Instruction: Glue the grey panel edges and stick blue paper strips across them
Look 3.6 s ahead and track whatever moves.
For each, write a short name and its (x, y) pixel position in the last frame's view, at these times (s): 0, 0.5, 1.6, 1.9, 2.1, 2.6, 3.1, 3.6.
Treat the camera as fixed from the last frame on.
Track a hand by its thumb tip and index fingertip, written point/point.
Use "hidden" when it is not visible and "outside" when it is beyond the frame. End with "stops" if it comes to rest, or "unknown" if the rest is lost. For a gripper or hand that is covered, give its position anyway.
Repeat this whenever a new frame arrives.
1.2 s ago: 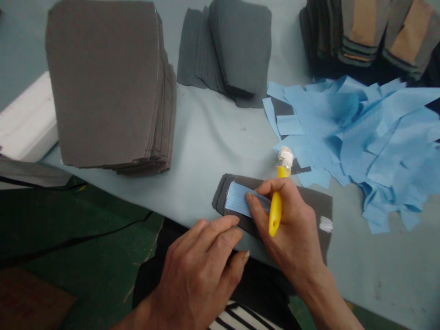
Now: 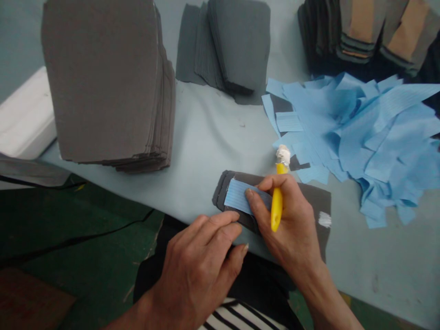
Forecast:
yellow-handled glue brush: (279, 186) (278, 186) (276, 186) (278, 188) (291, 192) (376, 212) (400, 225) (362, 216)
blue striped paper strip: (256, 201) (255, 201) (259, 197) (258, 197) (264, 200) (290, 208) (297, 209) (285, 207)
left hand: (238, 238)/(244, 232) (240, 240)/(244, 231) (234, 197)/(239, 187) (234, 198)/(239, 187) (234, 199)/(239, 186) (233, 199)/(238, 184) stops
right hand: (253, 191)/(262, 193) (252, 191)/(260, 191) (254, 193)/(256, 192) (258, 194)/(257, 194) (270, 195)/(271, 198) (333, 212)/(343, 215) (350, 217)/(365, 223) (328, 213)/(334, 220)

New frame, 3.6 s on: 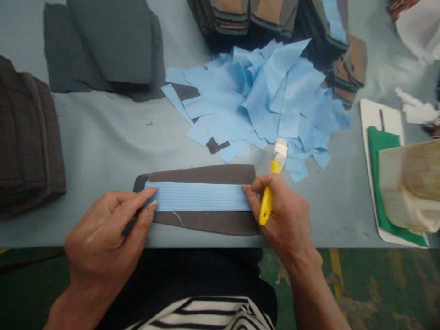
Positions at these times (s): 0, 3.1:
yellow-handled glue brush: (272, 181) (332, 159)
blue striped paper strip: (199, 197) (214, 197)
left hand: (149, 205)/(153, 186) (39, 220)/(31, 198)
right hand: (248, 187)/(253, 192) (270, 168)/(281, 163)

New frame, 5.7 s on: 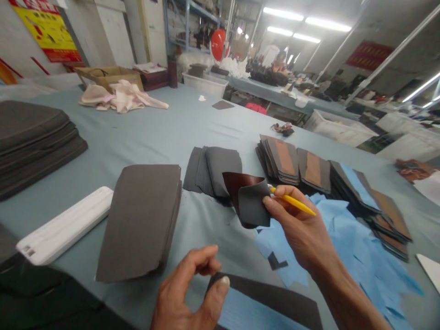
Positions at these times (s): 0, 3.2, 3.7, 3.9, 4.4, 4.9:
yellow-handled glue brush: (289, 199) outside (334, 313) (308, 292) (233, 235) (224, 210)
dark grey-green fabric panel: (247, 197) outside (259, 304) stops
left hand: (218, 278)/(214, 254) (222, 303)/(207, 315) (209, 315)/(208, 315) outside (120, 256)/(138, 244) (139, 234)/(154, 223)
right hand: (265, 196)/(273, 197) (327, 329)/outside unknown

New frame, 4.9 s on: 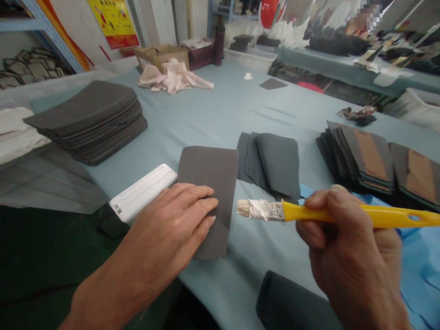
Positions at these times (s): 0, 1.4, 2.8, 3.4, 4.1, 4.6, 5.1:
yellow-handled glue brush: (333, 214) (294, 190) (260, 155) (208, 182) (201, 131) (244, 113) (266, 235)
left hand: (210, 216)/(220, 208) (202, 215)/(217, 209) (227, 245)/(228, 220) (230, 254)/(226, 225) (217, 248)/(227, 230) (224, 244)/(229, 231) (215, 166)/(214, 196)
right hand: (319, 188)/(308, 210) (279, 168)/(275, 195) (244, 126)/(245, 161) (185, 164)/(197, 196) (183, 114)/(194, 140) (228, 81)/(223, 118) (266, 202)/(248, 233)

